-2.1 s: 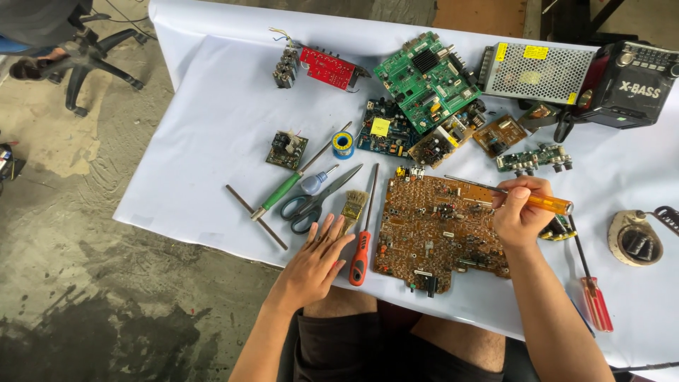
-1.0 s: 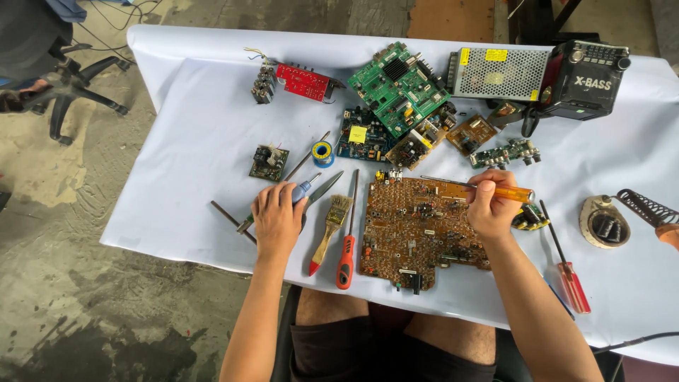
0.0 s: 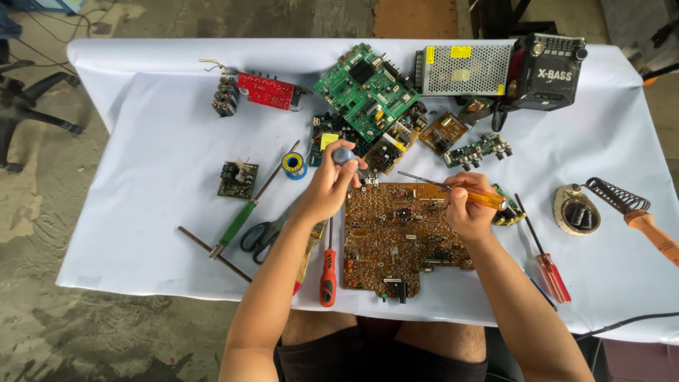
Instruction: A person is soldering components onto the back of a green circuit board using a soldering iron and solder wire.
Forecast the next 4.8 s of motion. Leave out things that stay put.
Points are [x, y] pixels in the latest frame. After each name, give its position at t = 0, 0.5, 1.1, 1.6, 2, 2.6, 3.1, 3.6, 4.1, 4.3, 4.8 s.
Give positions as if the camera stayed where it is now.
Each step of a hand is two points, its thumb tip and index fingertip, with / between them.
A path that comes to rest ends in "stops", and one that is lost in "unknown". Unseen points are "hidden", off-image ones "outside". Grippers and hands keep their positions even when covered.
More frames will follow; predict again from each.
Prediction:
small blue squeeze bottle: [345, 158] [360, 178] [361, 188] [354, 201] [356, 202] [354, 204] [351, 199] [350, 206] [350, 203] [353, 204] [346, 197]
amber-handled screwdriver: [456, 190] [447, 191] [449, 192] [448, 193] [447, 193] [450, 193] [434, 183] [434, 186] [429, 187] [430, 187] [443, 185]
left hand: [353, 163]/[354, 150] [373, 192]/[369, 176] [376, 202]/[369, 183] [368, 218]/[369, 202] [369, 218]/[370, 203] [367, 221]/[370, 202] [368, 217]/[370, 203] [366, 233]/[362, 200] [368, 229]/[361, 199] [370, 229]/[363, 201] [363, 218]/[360, 194]
right hand: [458, 187]/[451, 180] [456, 192]/[449, 183] [461, 192]/[454, 184] [459, 193]/[451, 185] [459, 194]/[451, 186] [458, 192]/[455, 184] [430, 186]/[428, 178] [432, 190]/[430, 184] [431, 190]/[428, 183] [431, 190]/[429, 182] [436, 186]/[439, 182]

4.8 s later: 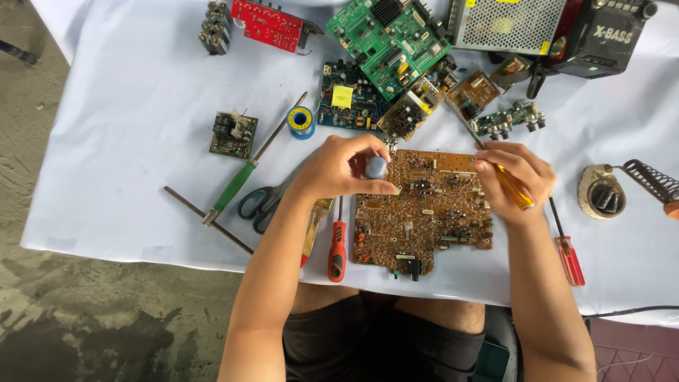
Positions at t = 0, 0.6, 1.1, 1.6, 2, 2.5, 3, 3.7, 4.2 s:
small blue squeeze bottle: [376, 168] [371, 160] [372, 163] [375, 164] [375, 165] [406, 180] [394, 161] [406, 165] [403, 164]
amber-handled screwdriver: [493, 161] [540, 245] [563, 254] [552, 256] [551, 261] [543, 256] [534, 249] stops
wooden paintbrush with red tip: [316, 219] [316, 219] [316, 219] [316, 219] [316, 219] [316, 219] [316, 219] [305, 207] [305, 204]
left hand: [392, 193]/[388, 163] [389, 185]/[382, 157] [390, 191]/[383, 160] [391, 191]/[385, 162] [393, 192]/[383, 165] [413, 201]/[425, 180] [372, 185]/[375, 125] [277, 234]/[303, 227] [295, 215]/[309, 211]
right hand: [475, 160]/[479, 156] [502, 285]/[529, 246] [570, 270]/[568, 252] [556, 270]/[555, 251] [554, 272]/[547, 254] [502, 248]/[519, 225] [379, 179]/[385, 141] [389, 164]/[404, 148] [385, 164]/[401, 147]

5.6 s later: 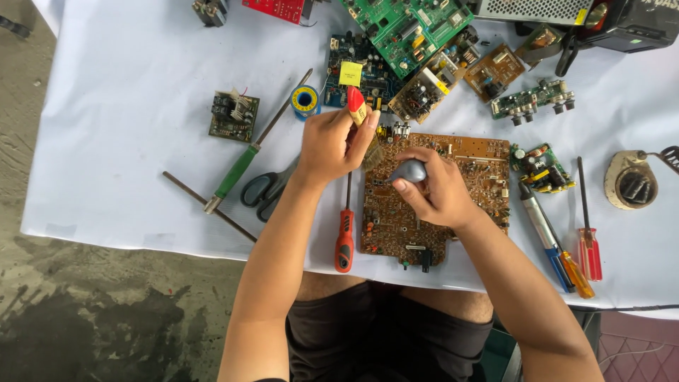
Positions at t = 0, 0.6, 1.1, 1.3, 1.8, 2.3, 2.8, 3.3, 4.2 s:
small blue squeeze bottle: [410, 172] [403, 171] [397, 174] [396, 176] [406, 180] [403, 175] [397, 176] stops
right hand: [398, 177]/[400, 151] [390, 179]/[389, 151] [394, 185]/[386, 154] [391, 188]/[382, 160] [387, 195]/[402, 164] [410, 185]/[391, 163] [403, 183]/[386, 166] [412, 180]/[383, 150] [388, 192]/[395, 160]

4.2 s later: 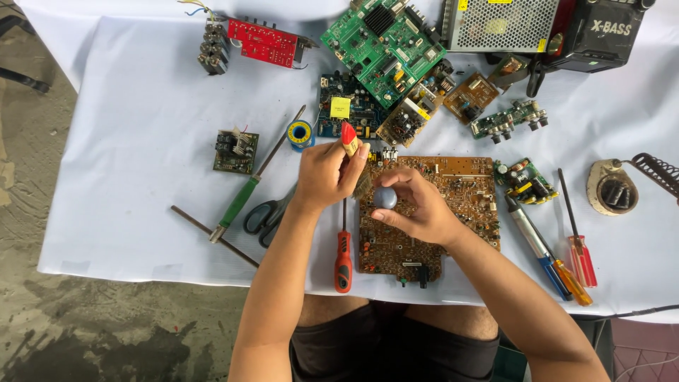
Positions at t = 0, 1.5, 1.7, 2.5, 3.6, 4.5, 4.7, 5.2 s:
small blue squeeze bottle: [384, 198] [375, 197] [376, 197] [376, 199] [385, 198] [416, 183] [395, 189] [385, 194]
left hand: [366, 148]/[361, 159] [366, 150]/[363, 156] [365, 150]/[363, 157] [366, 151]/[364, 158] [367, 152]/[365, 161] [376, 155]/[363, 173] [364, 145]/[353, 164] [369, 149]/[353, 169]
right hand: [378, 212]/[381, 182] [391, 204]/[379, 198] [389, 204]/[377, 197] [389, 207]/[376, 195] [389, 206]/[390, 187] [421, 184]/[413, 163] [397, 191]/[391, 169] [383, 201]/[379, 176]

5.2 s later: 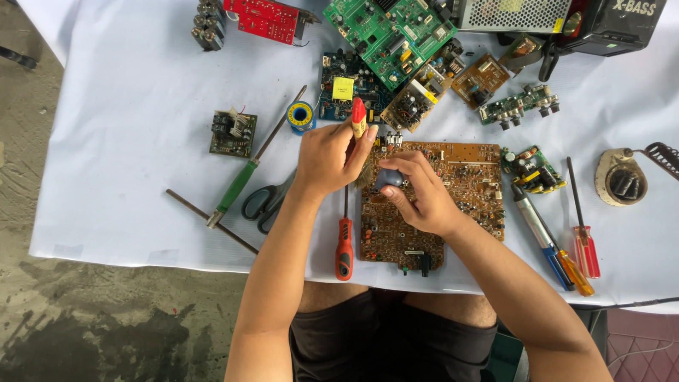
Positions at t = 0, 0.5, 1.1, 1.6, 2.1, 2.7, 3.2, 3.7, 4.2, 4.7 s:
small blue squeeze bottle: [388, 178] [383, 177] [378, 178] stops
right hand: [386, 185]/[382, 160] [395, 181]/[375, 156] [395, 184]/[383, 178] [394, 186]/[377, 178] stops

